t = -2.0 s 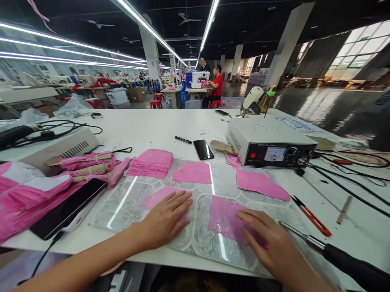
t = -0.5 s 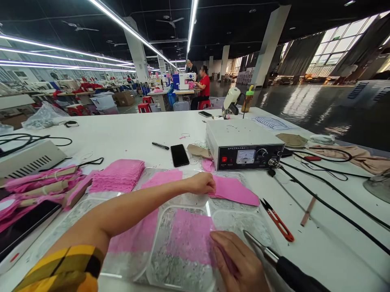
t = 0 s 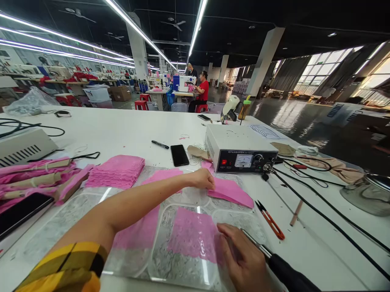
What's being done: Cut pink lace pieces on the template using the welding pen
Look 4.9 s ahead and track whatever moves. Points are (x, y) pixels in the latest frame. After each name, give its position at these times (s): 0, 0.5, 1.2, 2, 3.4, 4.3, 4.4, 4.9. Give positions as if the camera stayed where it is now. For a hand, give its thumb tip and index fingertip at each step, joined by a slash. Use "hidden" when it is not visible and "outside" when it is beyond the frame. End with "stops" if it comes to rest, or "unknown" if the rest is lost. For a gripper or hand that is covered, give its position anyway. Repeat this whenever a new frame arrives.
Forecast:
thin pink fabric piece: (229, 188) (203, 213) (199, 236) (198, 236) (187, 247) (197, 241) (201, 243) (160, 228)
thin pink fabric piece: hidden hidden hidden hidden (168, 264) (155, 262) stops
left hand: (216, 190)/(216, 186) (192, 213)/(191, 218) (183, 240)/(181, 249) (181, 241)/(178, 250) (196, 226)/(205, 219) (185, 227)/(195, 224) (186, 227)/(194, 224) (165, 203)/(163, 201)
right hand: (225, 237)/(217, 228) (220, 223)/(219, 215) (225, 258)/(217, 256) (227, 264)/(217, 261) (196, 222)/(189, 220) (224, 255)/(220, 249) (235, 262)/(230, 254) (192, 242)/(191, 239)

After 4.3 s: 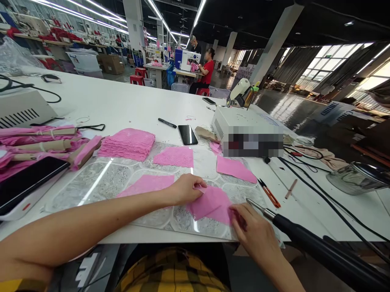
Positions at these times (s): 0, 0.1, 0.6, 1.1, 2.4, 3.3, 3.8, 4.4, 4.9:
thin pink fabric piece: (213, 203) (216, 204) (185, 190) (158, 191) (152, 195) (145, 185) stops
thin pink fabric piece: (217, 210) (217, 210) (217, 210) (217, 210) (217, 210) (211, 203) stops
left hand: (201, 193)/(208, 191) (201, 193)/(208, 191) (183, 172)/(182, 170) (151, 177)/(143, 177) (120, 211)/(134, 201) (191, 211)/(206, 199) (190, 214)/(205, 200) (211, 226)/(224, 209) (218, 229)/(229, 210)
right hand: (234, 214)/(230, 210) (243, 219)/(238, 214) (210, 203)/(207, 202) (184, 183)/(181, 184) (177, 200)/(170, 204) (249, 228)/(242, 218) (248, 229)/(243, 216) (248, 233)/(242, 219) (250, 236)/(245, 221)

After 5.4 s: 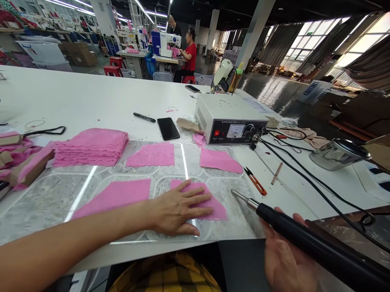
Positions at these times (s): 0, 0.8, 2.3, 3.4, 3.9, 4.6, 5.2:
black-handled welding pen: (311, 241) (327, 247) hidden (206, 223) (199, 224) (165, 224) (153, 227)
left hand: (201, 237)/(214, 211) (203, 239)/(214, 213) (148, 222)/(171, 211) (158, 212)/(176, 206) (158, 211)/(176, 204) (117, 246)/(137, 220) (116, 250)/(136, 220)
right hand: (274, 237)/(291, 216) (332, 249)/(320, 226) unknown

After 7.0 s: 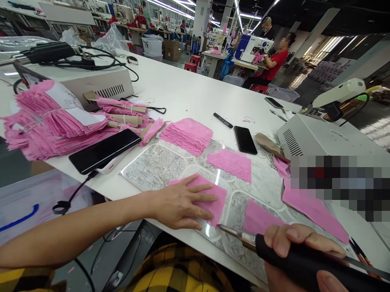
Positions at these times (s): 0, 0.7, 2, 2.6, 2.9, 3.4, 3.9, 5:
black-handled welding pen: (314, 267) (311, 268) (219, 207) (214, 205) (213, 205) (213, 203) (209, 200) (206, 196)
right hand: (327, 269)/(310, 250) (318, 263)/(307, 252) (216, 201)/(218, 190) (208, 198)/(211, 188) (207, 197)/(210, 189) (206, 194)/(209, 185) (201, 192)/(203, 182) (194, 185)/(198, 182)

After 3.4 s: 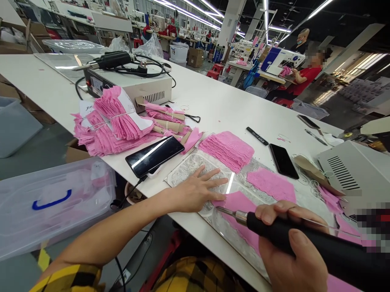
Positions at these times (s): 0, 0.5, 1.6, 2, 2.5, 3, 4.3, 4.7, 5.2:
black-handled welding pen: (305, 241) (300, 237) (295, 232) (302, 228) (301, 226) outside outside outside (365, 213)
left hand: (203, 196)/(225, 201) (204, 196)/(225, 201) (201, 194)/(220, 199) (193, 192)/(213, 201) (193, 193)/(213, 200) (209, 198)/(226, 202) (259, 243)/(266, 238) (259, 245)/(266, 239) (222, 213)/(229, 207)
right hand: (291, 227)/(291, 217) (283, 223)/(285, 213) (272, 213)/(278, 211) (277, 207)/(285, 203) (272, 205)/(279, 203) (336, 206)/(342, 202) (386, 241)/(389, 237) (386, 236)/outside (313, 189)/(318, 188)

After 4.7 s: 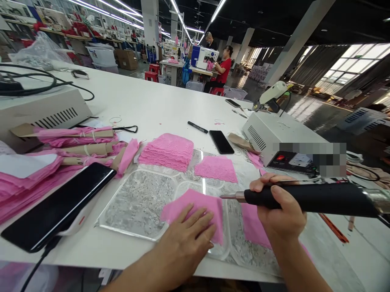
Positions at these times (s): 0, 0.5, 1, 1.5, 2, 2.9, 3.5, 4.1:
black-handled welding pen: (305, 199) (254, 180) (247, 178) (241, 182) (238, 186) (268, 180) (272, 178) (283, 183)
left hand: (212, 241)/(218, 229) (172, 231)/(179, 219) (165, 232)/(174, 221) (160, 236)/(169, 225) (160, 239)/(169, 227) (158, 237)/(170, 228) stops
right hand: (272, 187)/(273, 184) (226, 173)/(229, 170) (220, 173)/(224, 173) (217, 178)/(219, 175) (214, 182)/(217, 180) (241, 174)/(244, 172) (243, 173)/(244, 170) (250, 176)/(254, 176)

